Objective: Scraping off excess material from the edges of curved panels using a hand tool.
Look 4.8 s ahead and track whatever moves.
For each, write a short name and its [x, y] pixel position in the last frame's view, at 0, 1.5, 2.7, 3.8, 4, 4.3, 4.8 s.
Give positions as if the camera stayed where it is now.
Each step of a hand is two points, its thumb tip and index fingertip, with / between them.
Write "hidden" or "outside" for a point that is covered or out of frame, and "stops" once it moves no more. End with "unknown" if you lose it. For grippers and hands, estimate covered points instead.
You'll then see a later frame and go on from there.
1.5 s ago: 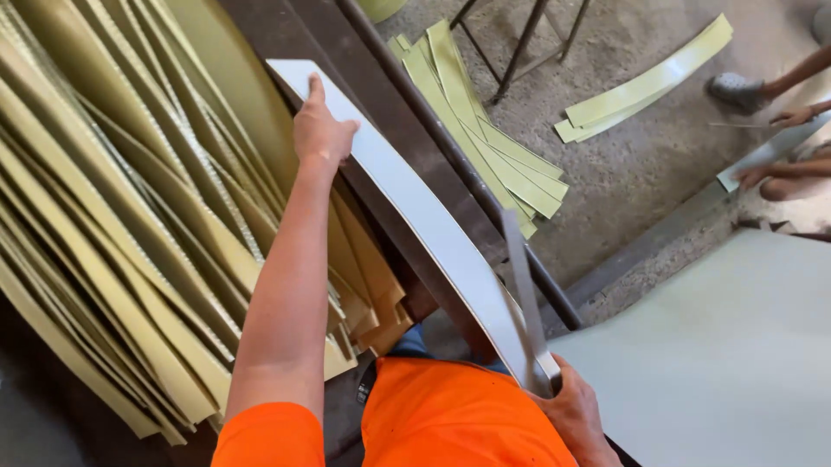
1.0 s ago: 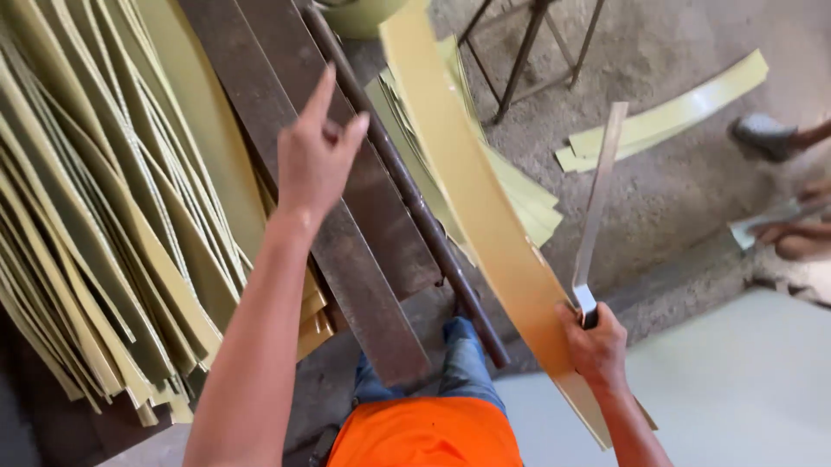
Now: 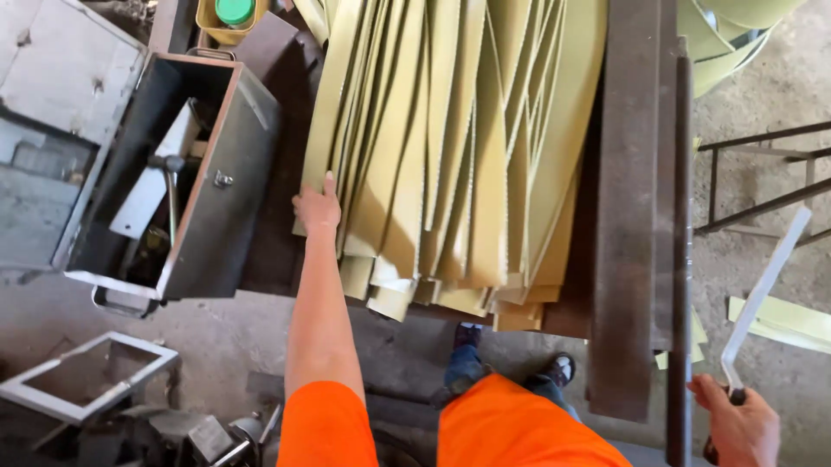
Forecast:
long flat metal tool with black handle: [749, 311] [634, 373] [646, 391] [602, 400] [696, 379] [693, 371] [732, 346]
curved yellow and grey panel: [330, 97] [336, 115] stops
curved yellow and grey panel: hidden [441, 102] [606, 180] [608, 194] [604, 194] [603, 183] [607, 181]
left hand: [332, 176]/[307, 183] [438, 221]/[433, 248] [616, 245]/[613, 212] [609, 245]/[611, 216] [606, 244]/[608, 215] [606, 249]/[607, 219] [605, 252]/[608, 222]
right hand: [707, 381]/[705, 391] [623, 441]/[628, 445] [660, 453]/[648, 466] [624, 453]/outside [672, 433]/[655, 458] [671, 412]/[652, 422] [726, 378]/[698, 401]

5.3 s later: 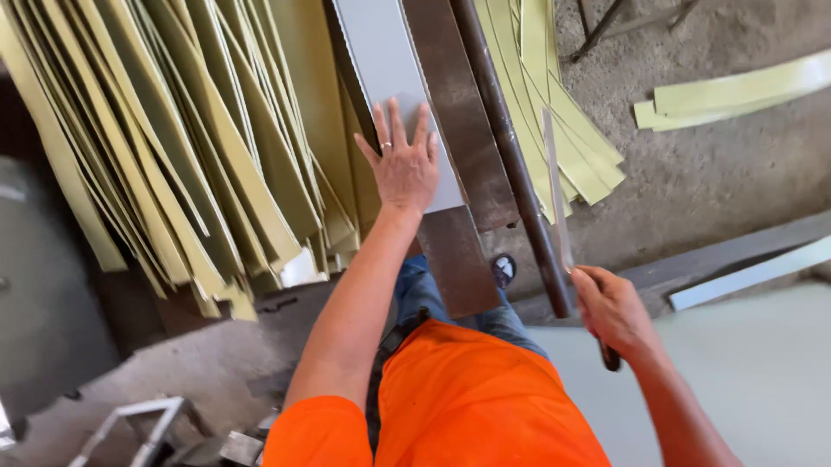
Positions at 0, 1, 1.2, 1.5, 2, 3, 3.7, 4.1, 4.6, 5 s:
long flat metal tool with black handle: [561, 231] [519, 268] [529, 273] [554, 260] [517, 234] [593, 272] [573, 223] [549, 185] [563, 266] [570, 275]
curved yellow and grey panel: [383, 54] [398, 20] [397, 31] [398, 38] [399, 19] [412, 69] [413, 74] [403, 81] [415, 97] [419, 112]
left hand: [434, 137]/[421, 108] [458, 159]/[456, 117] [455, 157]/[455, 115] [454, 156]/[453, 118] [458, 148]/[447, 108] [460, 171]/[449, 133] [462, 172]/[452, 134] [469, 190]/[456, 152] [477, 185]/[466, 143] [475, 183]/[468, 145]
right hand: [579, 270]/[569, 274] [538, 340]/[530, 339] [557, 315]/[541, 311] [565, 289]/[545, 288] [518, 285]/[509, 296] [578, 303]/[558, 316] [557, 263]/[537, 279] [501, 254]/[538, 265] [524, 329]/[551, 343] [535, 334]/[557, 349]

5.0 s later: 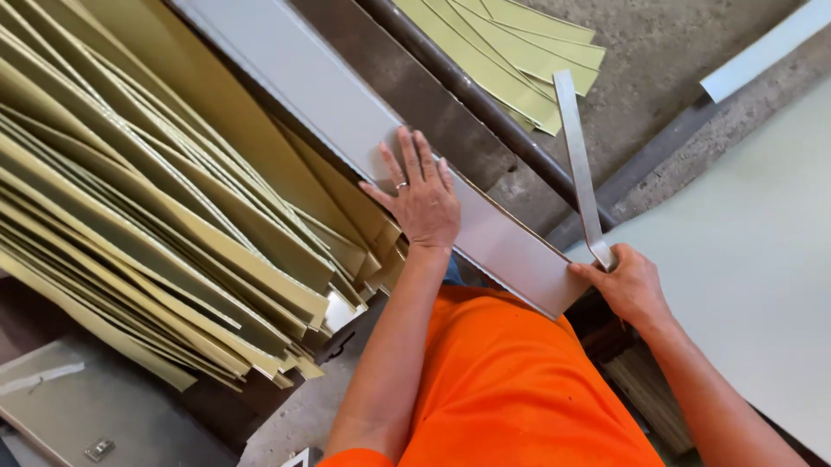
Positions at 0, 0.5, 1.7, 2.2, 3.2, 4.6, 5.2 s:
long flat metal tool with black handle: [583, 188] [580, 199] [512, 185] [502, 198] [514, 128] [560, 250] [563, 206]
curved yellow and grey panel: [351, 123] [357, 122] [361, 117] [356, 130] [367, 151] [437, 191] [441, 194]
left hand: [438, 159]/[411, 128] [433, 164]/[414, 130] [422, 157]/[400, 128] [384, 127]/[356, 96] [392, 142]/[367, 113] [437, 158]/[416, 124] [439, 160]/[414, 127]
right hand: [575, 264]/[605, 265] [594, 259]/[605, 291] [544, 246]/[564, 271] [535, 209]/[552, 239] [494, 214]/[534, 216] [587, 257]/[604, 287] [594, 206]/[609, 239]

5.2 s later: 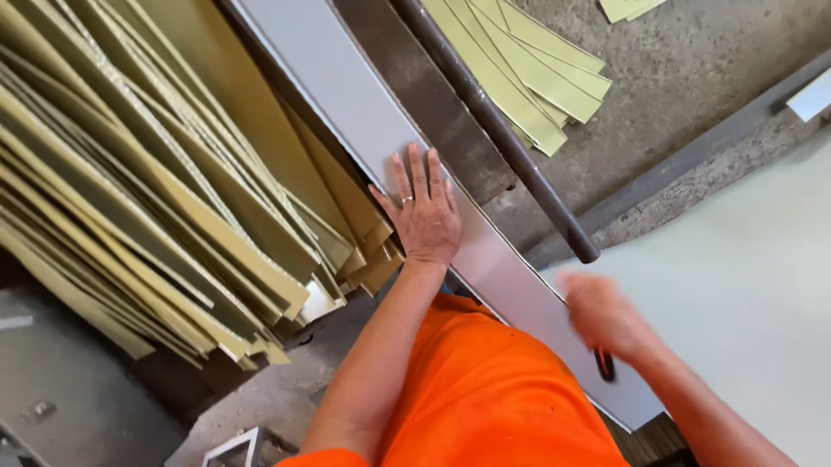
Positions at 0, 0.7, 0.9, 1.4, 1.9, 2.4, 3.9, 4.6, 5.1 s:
long flat metal tool with black handle: [561, 253] [502, 240] [596, 156] [471, 219] [572, 244] [552, 245] [514, 189] [470, 161] [427, 147]
curved yellow and grey panel: [444, 221] [434, 214] [433, 212] [442, 229] [484, 258] [475, 255] [474, 243] [471, 237] [463, 226]
left hand: [447, 187]/[428, 152] [404, 136]/[382, 99] [405, 137]/[381, 97] [405, 135]/[384, 101] [401, 134]/[377, 100] [409, 139]/[389, 102] [384, 106]/[364, 66] [384, 96]/[362, 58] [368, 85]/[343, 42]
right hand: [590, 258]/[600, 292] [539, 272]/[554, 298] [570, 228]/[581, 264] [503, 255]/[524, 281] [557, 304]/[590, 317] [558, 271]/[571, 301] [529, 216]/[546, 247] [488, 215]/[509, 244] [463, 182]/[479, 212]

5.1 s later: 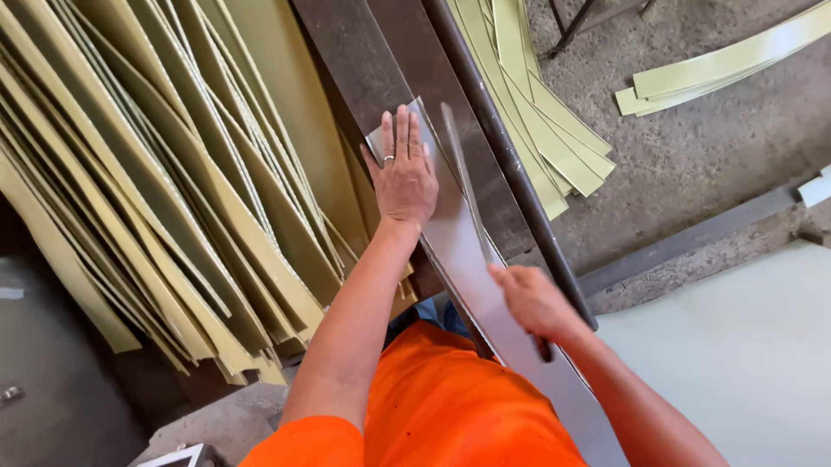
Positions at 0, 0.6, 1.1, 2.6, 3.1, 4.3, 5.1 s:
long flat metal tool with black handle: [475, 223] [521, 192] [490, 238] [540, 288] [509, 308] [528, 285] [499, 245]
curved yellow and grey panel: [491, 298] [490, 302] [503, 318] [371, 150] [377, 124] [354, 104] [373, 129]
left hand: [425, 154]/[413, 115] [427, 154]/[415, 118] [435, 157]/[420, 120] [426, 220]/[411, 229] [424, 219]/[405, 220] [432, 220]/[416, 229] [428, 212]/[411, 223]
right hand: [504, 262]/[515, 292] [514, 228]/[518, 262] [519, 284]/[540, 310] [552, 361]/[562, 358] [531, 372]/[546, 365] [550, 353]/[557, 367] [528, 319]/[550, 328]

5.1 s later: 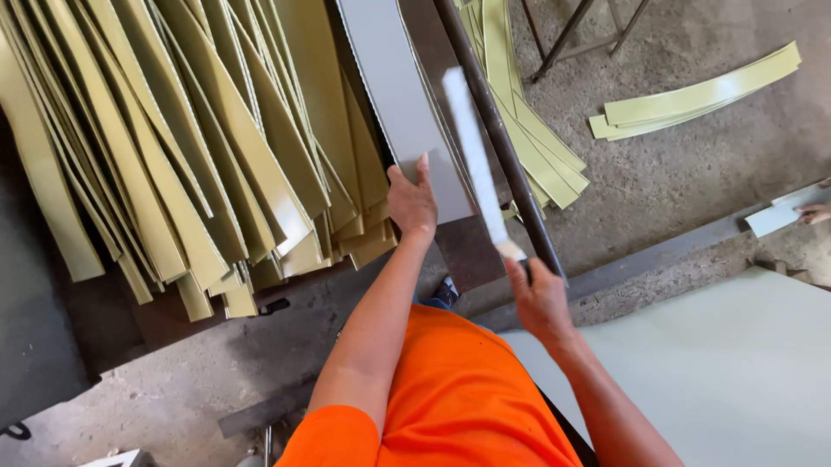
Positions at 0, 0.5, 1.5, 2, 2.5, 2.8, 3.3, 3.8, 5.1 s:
long flat metal tool with black handle: [486, 195] [540, 202] [464, 175] [516, 160] [496, 225] [482, 216] [518, 185] [501, 225] [502, 186]
curved yellow and grey panel: [390, 71] [404, 82] [389, 72] [397, 74] [396, 77] [385, 76] [384, 80] [398, 105] [417, 109]
left hand: [425, 157]/[404, 175] [424, 159]/[403, 176] [423, 156]/[407, 176] [427, 156]/[411, 176] [425, 156]/[409, 174] [425, 154]/[410, 174] [423, 156]/[410, 174] [442, 188]/[375, 146] [453, 196]/[413, 121]
right hand: [506, 265]/[524, 280] [546, 278]/[545, 307] [491, 230]/[511, 248] [516, 253]/[535, 273] [511, 285]/[534, 303] [512, 275]/[534, 291] [524, 264]/[545, 285] [520, 296]/[539, 316] [513, 254]/[531, 278]

